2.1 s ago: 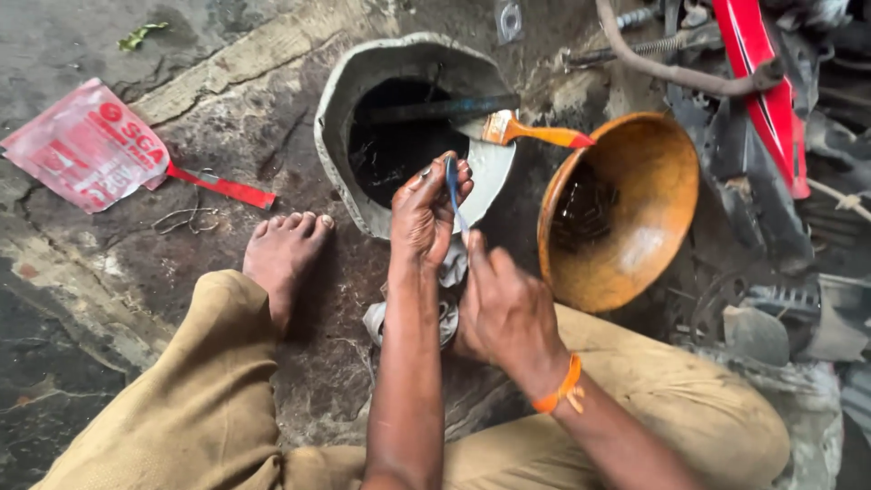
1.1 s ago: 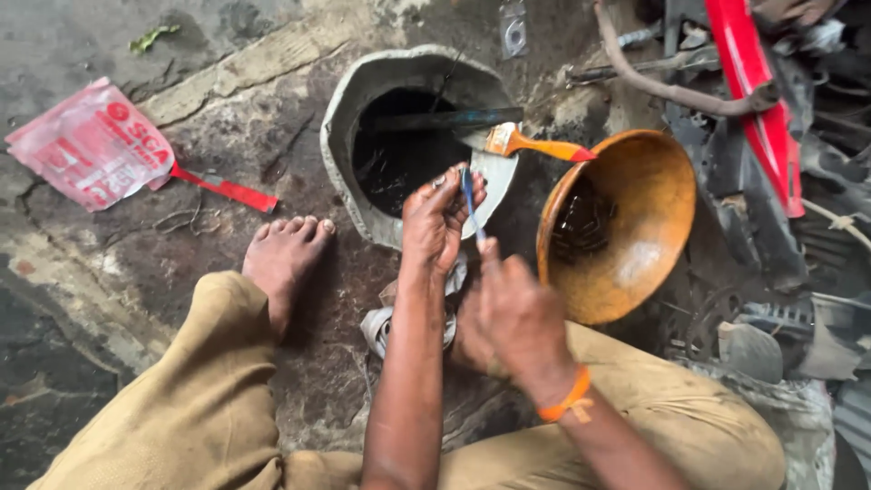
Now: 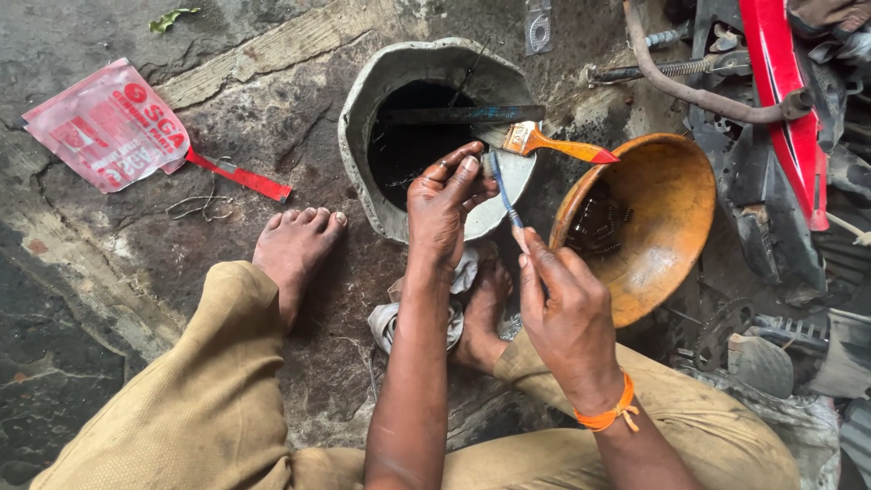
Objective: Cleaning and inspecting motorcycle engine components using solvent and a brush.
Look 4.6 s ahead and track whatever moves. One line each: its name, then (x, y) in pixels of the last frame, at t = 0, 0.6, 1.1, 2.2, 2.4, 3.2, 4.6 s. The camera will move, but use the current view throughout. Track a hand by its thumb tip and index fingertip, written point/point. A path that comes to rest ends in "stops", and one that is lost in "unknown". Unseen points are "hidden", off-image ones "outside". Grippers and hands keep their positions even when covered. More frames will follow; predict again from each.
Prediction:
blue and white toothbrush: (514, 220) (483, 231) (483, 233) (516, 224) (517, 220) (502, 222) (502, 195)
small metal coil spring: (480, 158) (477, 173) (475, 182) (472, 167) (467, 169) (472, 166) (496, 173)
left hand: (472, 165)/(477, 148) (468, 172)/(477, 165) (466, 181)/(475, 175) (457, 165)/(466, 151) (462, 166)/(466, 149) (469, 168)/(470, 150) (480, 172)/(482, 157)
right hand: (526, 260)/(525, 227) (493, 268)/(497, 234) (491, 274)/(498, 234) (527, 261)/(527, 227) (525, 262)/(525, 227) (512, 266)/(512, 231) (503, 250)/(504, 217)

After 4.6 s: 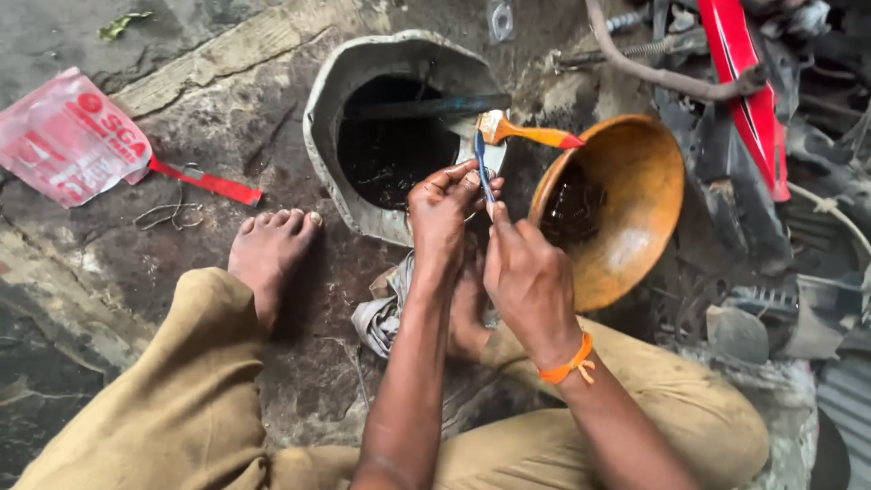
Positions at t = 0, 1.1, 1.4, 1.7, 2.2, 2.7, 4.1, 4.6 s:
blue and white toothbrush: (489, 195) (494, 208) (495, 212) (486, 215) (475, 210) (482, 210) (457, 230) (486, 230)
small metal coil spring: (483, 174) (452, 164) (452, 166) (459, 172) (465, 178) (468, 182) (441, 163) (445, 159)
left hand: (467, 174)/(470, 160) (442, 166)/(441, 149) (443, 167)/(445, 152) (455, 172)/(456, 161) (452, 177)/(455, 170) (457, 179)/(460, 171) (433, 167)/(434, 155) (435, 162)/(433, 156)
right hand: (492, 249)/(491, 216) (461, 216)/(462, 205) (506, 243)/(504, 218) (496, 255)/(495, 222) (486, 263)/(486, 231) (491, 259)/(488, 229) (475, 272)/(471, 243) (499, 267)/(497, 240)

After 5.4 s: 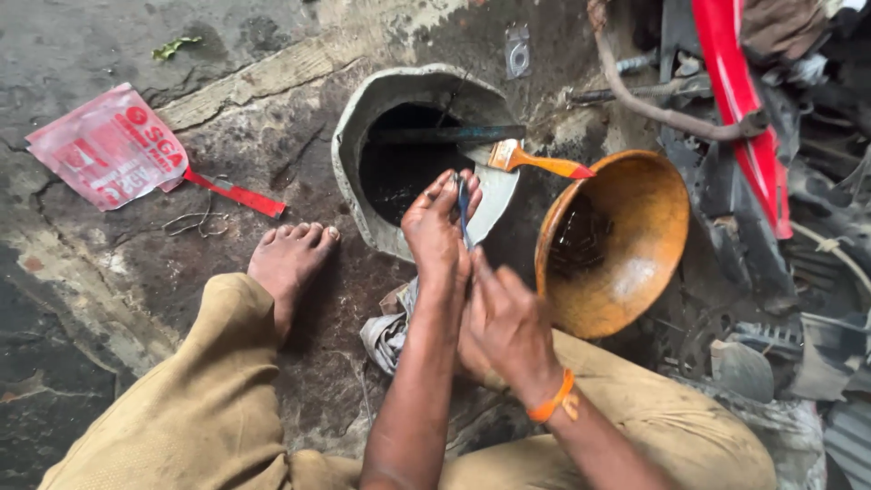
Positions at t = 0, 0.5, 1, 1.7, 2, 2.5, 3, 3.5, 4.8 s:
blue and white toothbrush: (467, 238) (475, 240) (480, 242) (521, 214) (514, 218) (509, 214) (501, 220) (500, 223) (486, 231)
small metal coil spring: (457, 180) (462, 180) (466, 182) (477, 179) (480, 182) (483, 184) (482, 186) (486, 187) (473, 187)
left hand: (455, 185)/(457, 173) (456, 184)/(460, 170) (459, 185)/(465, 171) (457, 180)/(476, 170) (461, 183)/(476, 169) (476, 190)/(483, 167) (479, 192)/(475, 168) (483, 197)/(475, 175) (466, 189)/(463, 173)
right hand: (485, 268)/(482, 235) (485, 277)/(484, 237) (485, 278)/(485, 240) (540, 257)/(538, 228) (541, 261)/(540, 231) (537, 260)/(537, 228) (529, 267)/(532, 236) (530, 271)/(533, 242) (514, 273)/(511, 242)

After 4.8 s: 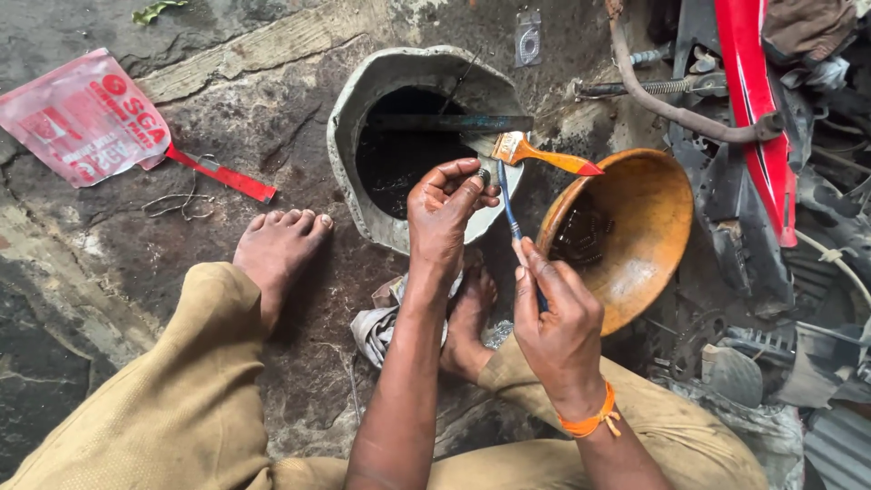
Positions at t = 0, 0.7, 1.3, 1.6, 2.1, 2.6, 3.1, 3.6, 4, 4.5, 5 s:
blue and white toothbrush: (514, 229) (507, 210) (500, 238) (487, 246) (476, 236) (443, 198) stops
small metal coil spring: (483, 177) (487, 183) (481, 174) (478, 183) (466, 170) (520, 185) (563, 233) (561, 233) (558, 236) (554, 236) (550, 242)
left hand: (476, 179)/(473, 161) (476, 182)/(480, 169) (474, 174)/(481, 158) (477, 180)/(474, 163) (458, 172)/(462, 161) (507, 192)/(505, 172) (548, 236)/(550, 221) (546, 232)/(552, 220) (542, 237)/(550, 222) (547, 238)/(550, 219) (546, 227)/(552, 226)
right hand: (524, 270)/(524, 237) (502, 267)/(500, 232) (512, 278)/(512, 243) (497, 284)/(495, 247) (488, 276)/(482, 245) (511, 262)/(513, 234) (574, 244)/(573, 225) (570, 243)/(569, 232) (570, 242)/(564, 231) (570, 243)/(565, 234) (558, 249)/(554, 242)

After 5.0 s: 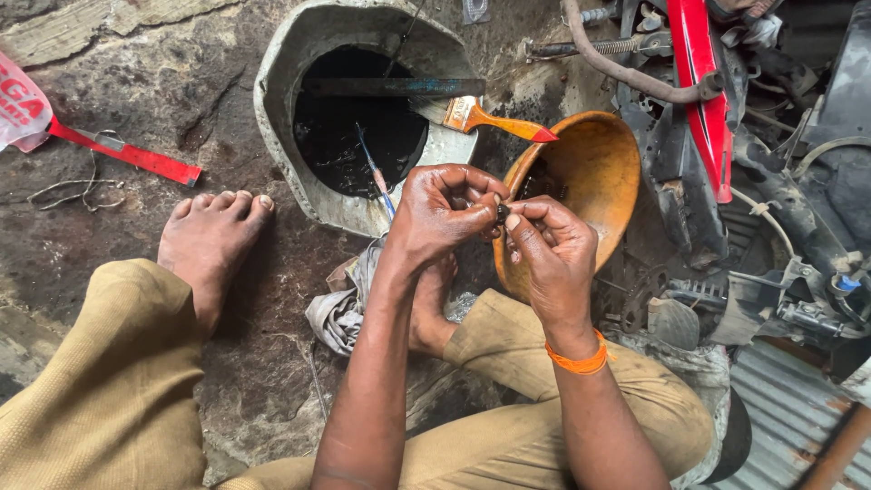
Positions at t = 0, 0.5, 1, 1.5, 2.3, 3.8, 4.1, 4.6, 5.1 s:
blue and white toothbrush: (378, 177) (378, 177) (378, 177) (378, 177) (378, 177) (378, 177) (378, 177) (378, 177) (347, 199)
small metal coil spring: (502, 212) (510, 207) (507, 207) (512, 219) (563, 192) (414, 158) (424, 146) (414, 152) (378, 140)
left hand: (498, 196)/(503, 195) (497, 209)/(505, 191) (496, 211)/(504, 193) (495, 221)/(509, 204) (363, 140)/(358, 135) (350, 141)/(348, 131) (349, 142)/(350, 132) (355, 142)/(353, 130) (362, 139)/(362, 125)
right hand: (511, 219)/(507, 212) (525, 211)/(518, 203) (521, 213)/(516, 204) (525, 220)/(523, 216) (567, 181)/(565, 190) (412, 164)/(411, 147) (419, 156)/(419, 133) (407, 162)/(411, 143) (380, 187)/(382, 174)

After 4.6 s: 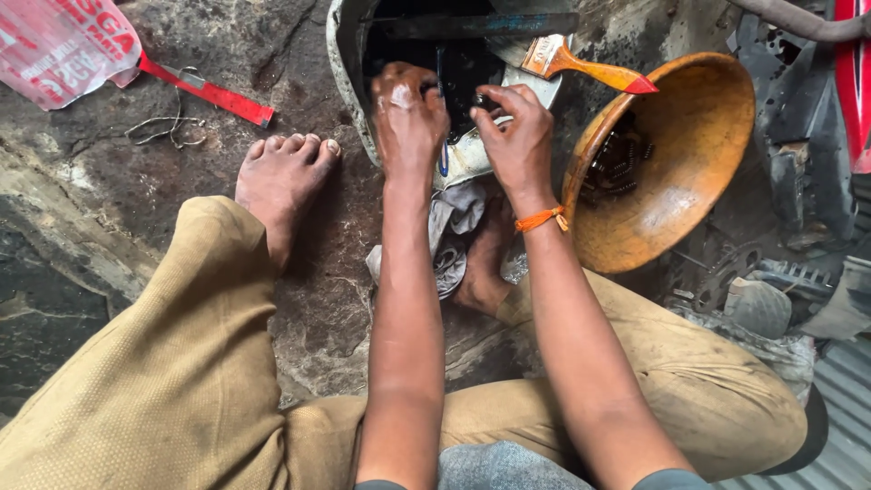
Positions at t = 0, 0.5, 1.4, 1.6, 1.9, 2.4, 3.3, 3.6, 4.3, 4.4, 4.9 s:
blue and white toothbrush: (442, 116) (429, 136) (435, 168) (436, 150) (434, 166) (441, 181) (467, 137) (464, 153) (501, 143) (497, 143) (485, 131)
small metal coil spring: (483, 101) (446, 85) (477, 89) (480, 89) (473, 114) (467, 120) (471, 106) (466, 112) (446, 85) (453, 85) (461, 83)
left hand: (421, 88)/(420, 75) (429, 82)/(430, 67) (466, 92)/(470, 75) (473, 98)/(476, 87) (466, 106)/(469, 97) (460, 109)/(463, 100) (453, 115)/(455, 100) (454, 111)/(458, 99) (432, 85)/(441, 73) (433, 84)/(446, 70) (454, 87)/(455, 63)
right hand: (474, 112)/(480, 91) (442, 139)/(446, 125) (513, 202)/(512, 163) (501, 196)/(499, 158) (484, 202)/(487, 164) (482, 208)/(482, 172) (483, 208)/(479, 170) (481, 205)/(481, 164) (535, 201)/(528, 170) (537, 194)/(531, 161) (532, 193)/(524, 157)

